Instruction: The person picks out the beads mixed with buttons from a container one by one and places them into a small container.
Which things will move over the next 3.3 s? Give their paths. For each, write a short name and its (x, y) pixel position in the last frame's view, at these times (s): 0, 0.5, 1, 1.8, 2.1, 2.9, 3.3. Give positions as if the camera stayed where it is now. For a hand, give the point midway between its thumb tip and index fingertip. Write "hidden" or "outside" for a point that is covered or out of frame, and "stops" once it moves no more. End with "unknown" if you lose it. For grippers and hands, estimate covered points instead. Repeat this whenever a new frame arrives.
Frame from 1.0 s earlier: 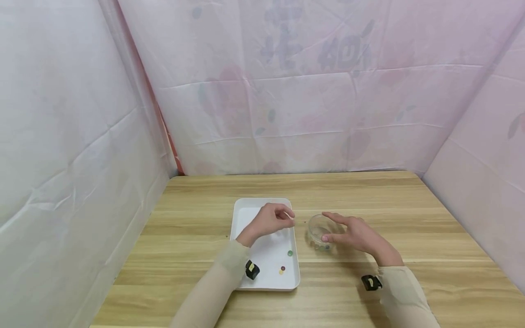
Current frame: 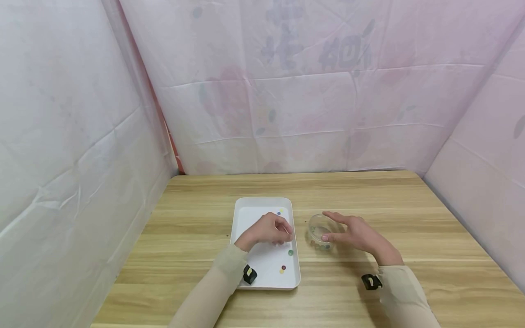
green translucent bead: (290, 252) (290, 252) (290, 252) (291, 249) (291, 250) (290, 242) (291, 230)
left hand: (297, 240) (296, 248) (295, 255) (295, 256) (295, 255) (295, 247) (298, 235)

